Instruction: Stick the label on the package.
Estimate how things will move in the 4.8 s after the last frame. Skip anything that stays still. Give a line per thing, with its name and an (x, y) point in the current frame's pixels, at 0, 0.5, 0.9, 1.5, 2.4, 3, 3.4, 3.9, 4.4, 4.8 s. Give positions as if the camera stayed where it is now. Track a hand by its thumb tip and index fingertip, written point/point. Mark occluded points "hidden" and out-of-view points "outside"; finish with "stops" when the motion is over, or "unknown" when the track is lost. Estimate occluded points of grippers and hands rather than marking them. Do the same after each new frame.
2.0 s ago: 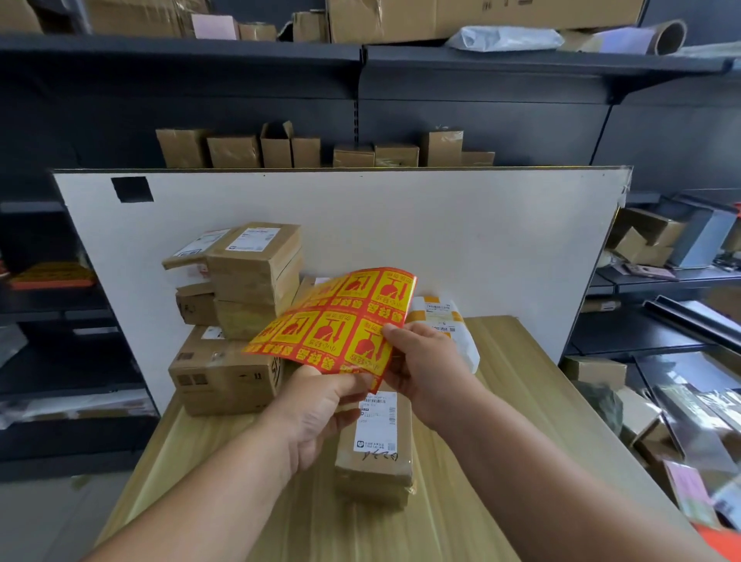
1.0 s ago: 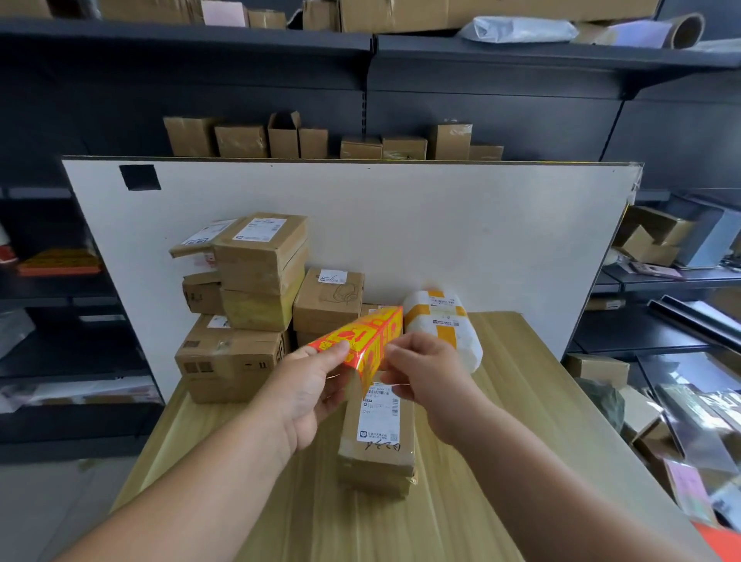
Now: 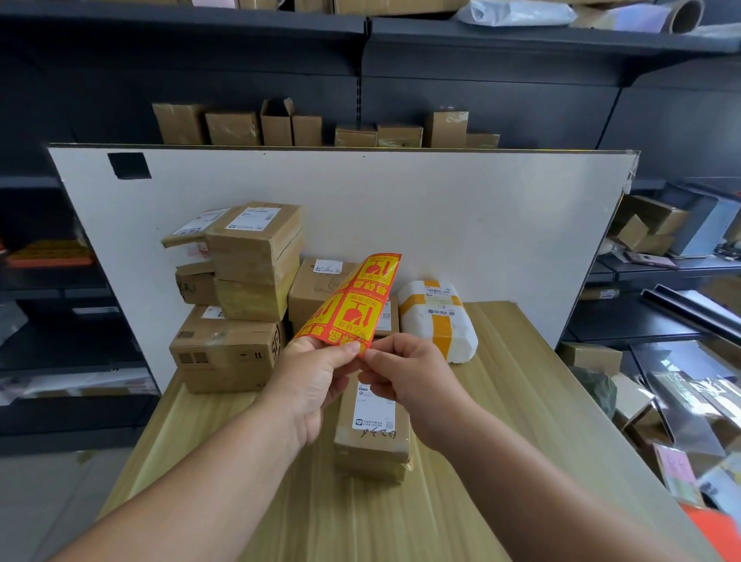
sheet of red and yellow fragile stickers: (357, 304) (357, 308) (350, 311) (357, 337) (360, 350) (359, 359) (389, 371) (408, 386) (425, 398) (434, 403)
single fragile sticker: (354, 317) (356, 320) (349, 322) (359, 343) (375, 353) (380, 360) (375, 361) (378, 374) (392, 377) (406, 376)
left hand: (359, 345)/(356, 330) (360, 347)/(357, 336) (354, 349)/(351, 340) (339, 353)/(341, 347) (327, 347)/(330, 345) (324, 344)/(329, 340) (341, 349)/(357, 351) (370, 354)/(368, 365) (382, 360)/(385, 370) (397, 361)/(401, 368)
right hand: (363, 352)/(359, 358) (363, 350)/(358, 357) (362, 354)/(355, 361) (378, 371)/(367, 377) (389, 372)/(379, 375) (406, 377)/(398, 382) (414, 351)/(417, 357) (422, 357)/(426, 354) (439, 366)/(447, 365) (448, 364)/(455, 361)

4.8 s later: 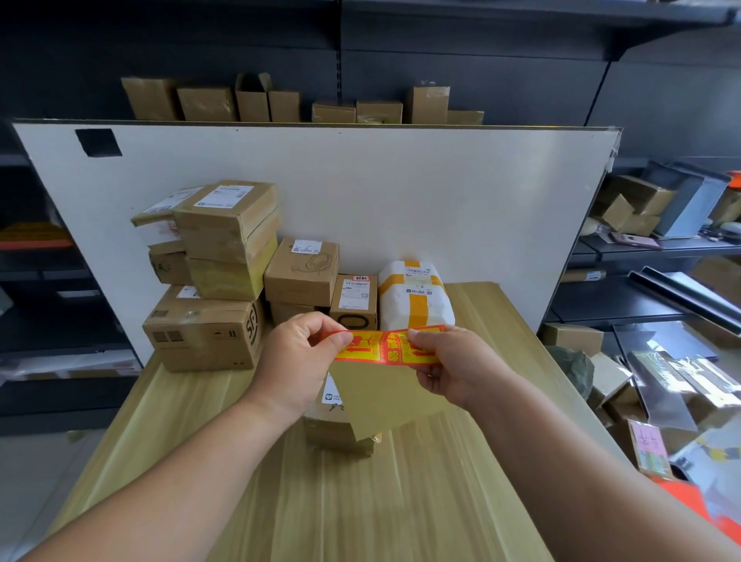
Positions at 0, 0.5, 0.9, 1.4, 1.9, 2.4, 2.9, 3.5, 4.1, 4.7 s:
sheet of red and yellow fragile stickers: (386, 373) (397, 377) (401, 380) (404, 375) (405, 382) (406, 362) (425, 338) (424, 370) (412, 392) (429, 397)
single fragile sticker: (359, 346) (379, 348) (369, 345) (382, 363) (392, 359) (389, 350) (388, 373) (407, 380) (399, 371) (394, 349)
left hand: (348, 331)/(350, 338) (365, 336)/(370, 341) (365, 347)/(367, 339) (364, 363)/(376, 361) (367, 358)/(386, 354) (381, 362)/(385, 346) (393, 364)/(375, 347) (389, 370)/(392, 377) (403, 367)/(398, 367) (401, 344)/(398, 334)
right hand: (403, 336)/(412, 334) (415, 338)/(421, 337) (417, 338)/(422, 337) (421, 352)/(426, 341) (425, 352)/(433, 344) (409, 329)/(410, 343) (406, 342)/(409, 347) (419, 346)/(424, 358) (422, 352)/(425, 366) (445, 353)/(451, 366)

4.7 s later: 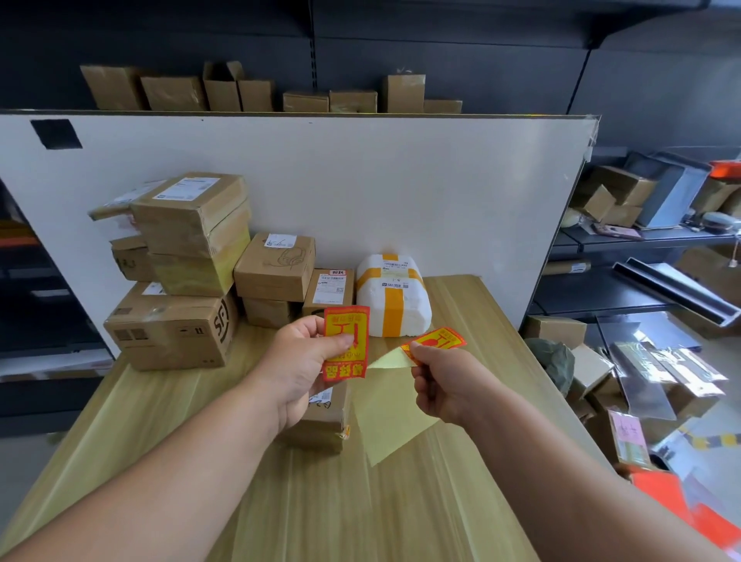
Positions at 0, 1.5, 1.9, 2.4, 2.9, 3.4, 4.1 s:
sheet of red and yellow fragile stickers: (396, 392) (443, 423) stops
single fragile sticker: (345, 343) (328, 426) (299, 404) (313, 396) (326, 402) stops
left hand: (352, 338)/(349, 328) (324, 423)/(326, 412) (294, 408)/(298, 388) (299, 400)/(297, 394) (303, 389)/(303, 377) (305, 406)/(306, 383) (308, 404)/(323, 371)
right hand: (405, 347)/(409, 360) (333, 397)/(326, 397) (314, 405)/(309, 406) (323, 404)/(323, 403) (341, 399)/(337, 401) (337, 391)/(339, 400) (337, 394)/(339, 399)

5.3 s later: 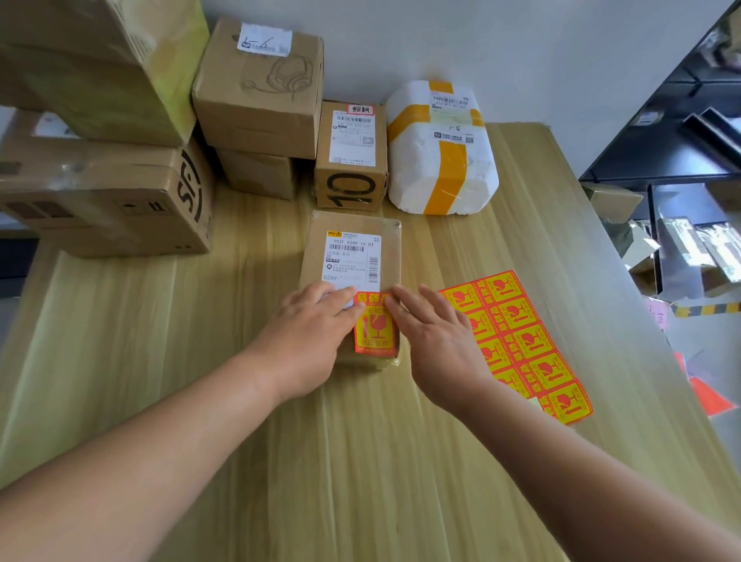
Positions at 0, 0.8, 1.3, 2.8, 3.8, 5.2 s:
single fragile sticker: (376, 324) (373, 324) (374, 320) (373, 317) (591, 240) (602, 167)
small cardboard box with shipping label: (352, 278) (352, 278) (352, 278) (352, 278) (561, 209) (563, 162)
left hand: (338, 323)/(367, 289) (314, 363)/(349, 344) (369, 347)/(361, 339) (320, 308)/(291, 292) (543, 221)/(528, 219) (568, 171)/(549, 178)
right hand: (419, 339)/(385, 291) (433, 367)/(389, 323) (378, 354)/(383, 334) (390, 331)/(411, 298) (605, 252)/(588, 261) (593, 190)/(598, 175)

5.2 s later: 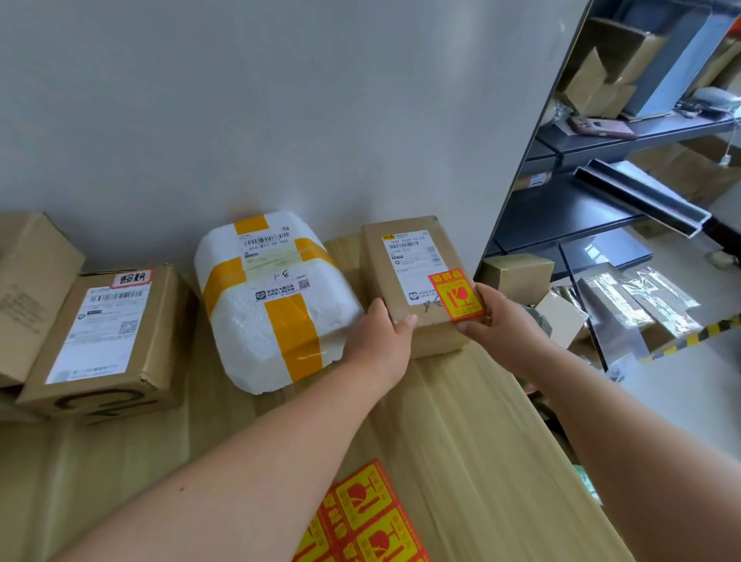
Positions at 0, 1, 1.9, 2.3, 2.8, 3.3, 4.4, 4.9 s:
sheet of red and yellow fragile stickers: (361, 521) (361, 521) (361, 521) (361, 521) (361, 521) (361, 521) (369, 514) (349, 489)
white foam parcel with orange tape: (278, 299) (276, 292) (272, 316) (145, 545) outside outside outside outside
left hand: (411, 311)/(396, 318) (277, 363)/(201, 298) (240, 464)/(153, 355) outside outside outside outside outside
right hand: (455, 324)/(457, 302) (299, 352)/(333, 268) (286, 450)/(351, 336) outside outside outside outside outside

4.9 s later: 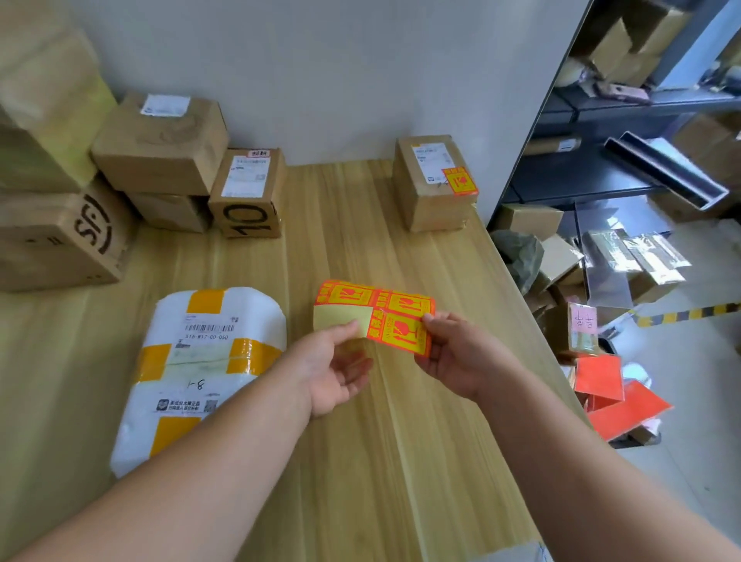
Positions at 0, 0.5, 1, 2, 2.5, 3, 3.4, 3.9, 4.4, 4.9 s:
sheet of red and yellow fragile stickers: (376, 316) (322, 259) (224, 250) (240, 244) (275, 250) (282, 273) (284, 312) (307, 324) (321, 332) (334, 324)
left hand: (364, 329)/(364, 338) (291, 257)/(288, 258) (176, 251)/(181, 253) (188, 256)/(203, 248) (174, 247)/(189, 232) (165, 243)/(186, 231) (170, 265)/(193, 263) (149, 273)/(146, 278) (129, 279)/(121, 285) (114, 281)/(92, 281)
right hand: (420, 320)/(430, 322) (346, 247)/(351, 256) (160, 274)/(184, 268) (218, 257)/(215, 278) (223, 211)/(234, 259) (209, 233)/(196, 199) (209, 259)/(217, 230) (238, 241)/(241, 249) (256, 251)/(259, 255) (285, 261)/(294, 270)

